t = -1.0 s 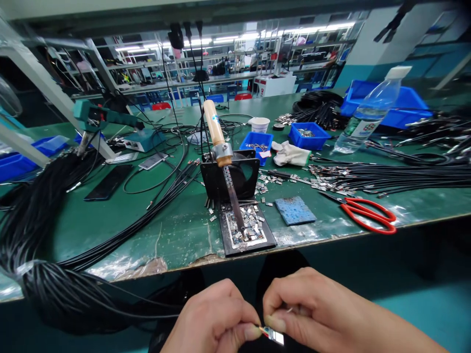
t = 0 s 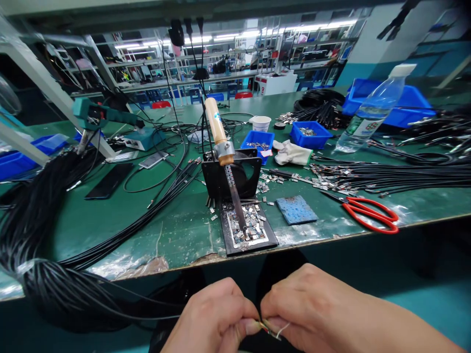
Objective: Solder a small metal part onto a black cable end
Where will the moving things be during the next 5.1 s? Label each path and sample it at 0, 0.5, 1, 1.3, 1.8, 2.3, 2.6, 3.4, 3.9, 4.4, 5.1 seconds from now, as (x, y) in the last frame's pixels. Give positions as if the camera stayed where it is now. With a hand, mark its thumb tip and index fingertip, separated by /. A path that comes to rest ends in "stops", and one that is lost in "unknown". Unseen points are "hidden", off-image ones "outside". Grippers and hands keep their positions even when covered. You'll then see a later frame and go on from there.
black cable with stripped end: (261, 326) (259, 322) (248, 275) (242, 253) (240, 245) stops
small metal connector: (274, 334) (272, 328) (256, 272) (249, 249) (246, 243) stops
left hand: (248, 318)/(257, 336) (256, 317)/(258, 332) (241, 277)/(249, 286) (237, 255)/(246, 264) (237, 244)/(244, 254) (236, 243)/(244, 254) (237, 243)/(243, 255) (239, 241)/(240, 257) (241, 240)/(242, 256) stops
right hand: (279, 320)/(276, 341) (260, 297)/(275, 312) (254, 269)/(258, 287) (248, 248)/(249, 261) (246, 240)/(249, 251) stops

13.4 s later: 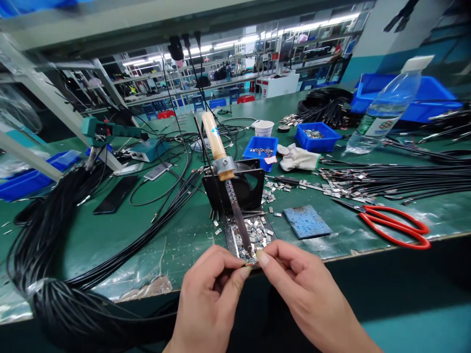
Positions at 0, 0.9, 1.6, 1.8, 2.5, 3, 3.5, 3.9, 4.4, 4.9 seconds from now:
black cable with stripped end: (247, 265) (246, 260) (246, 261) (246, 260) (247, 263) (250, 280) (248, 278) (248, 277) (247, 271) (247, 267)
small metal connector: (255, 261) (253, 260) (253, 261) (253, 260) (254, 261) (259, 275) (256, 275) (256, 271) (253, 265) (254, 263)
left hand: (246, 263)/(251, 278) (244, 261)/(248, 270) (245, 260)/(249, 270) (243, 260)/(247, 271) (244, 264)/(248, 272) (244, 280)/(251, 288) (243, 280)/(250, 289) (245, 277)/(252, 286) (242, 272)/(251, 281) (240, 269)/(247, 278)
right hand: (251, 255)/(259, 275) (254, 249)/(258, 271) (254, 251)/(258, 271) (253, 252)/(259, 272) (255, 256)/(258, 276) (287, 280)/(283, 291) (281, 283)/(278, 284) (274, 287)/(274, 294) (265, 283)/(264, 293) (266, 281)/(267, 293)

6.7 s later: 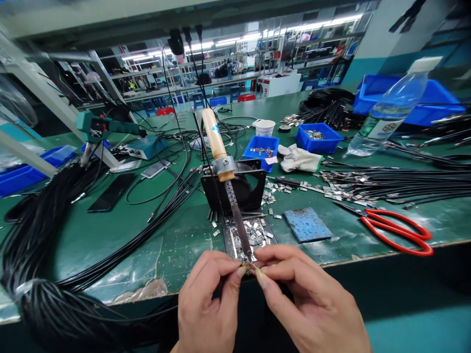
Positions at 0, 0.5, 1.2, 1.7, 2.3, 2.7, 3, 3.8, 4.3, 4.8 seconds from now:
black cable with stripped end: (243, 265) (244, 265) (244, 264) (245, 263) (246, 271) (246, 275) (245, 267) stops
small metal connector: (252, 259) (252, 259) (253, 259) (253, 260) (254, 265) stops
left hand: (235, 267)/(245, 275) (236, 268)/(244, 276) (236, 267)/(245, 274) (235, 267)/(244, 273) (237, 272)/(246, 280) (236, 278)/(247, 286) (240, 270)/(249, 276) stops
right hand: (262, 276)/(262, 287) (261, 275)/(261, 286) (262, 276)/(264, 287) (266, 281)/(265, 289) (268, 280)/(266, 289) (259, 267)/(261, 282) (254, 253)/(260, 272) stops

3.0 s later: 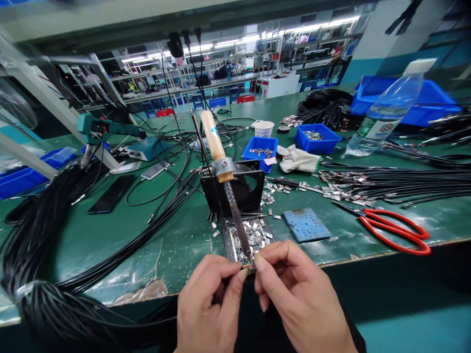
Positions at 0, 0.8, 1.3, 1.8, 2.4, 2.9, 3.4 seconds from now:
black cable with stripped end: (244, 267) (243, 264) (243, 264) (243, 265) (241, 268) (238, 291) (232, 310)
left hand: (239, 270)/(248, 276) (238, 268)/(246, 272) (238, 268)/(247, 271) (240, 270)/(247, 273) (238, 273)/(246, 279) (242, 296)/(241, 313) (234, 323)/(233, 338)
right hand: (253, 253)/(259, 272) (253, 254)/(259, 272) (254, 254)/(259, 273) (252, 254)/(258, 271) (256, 254)/(262, 270) (267, 252)/(269, 260) (237, 318)/(233, 303)

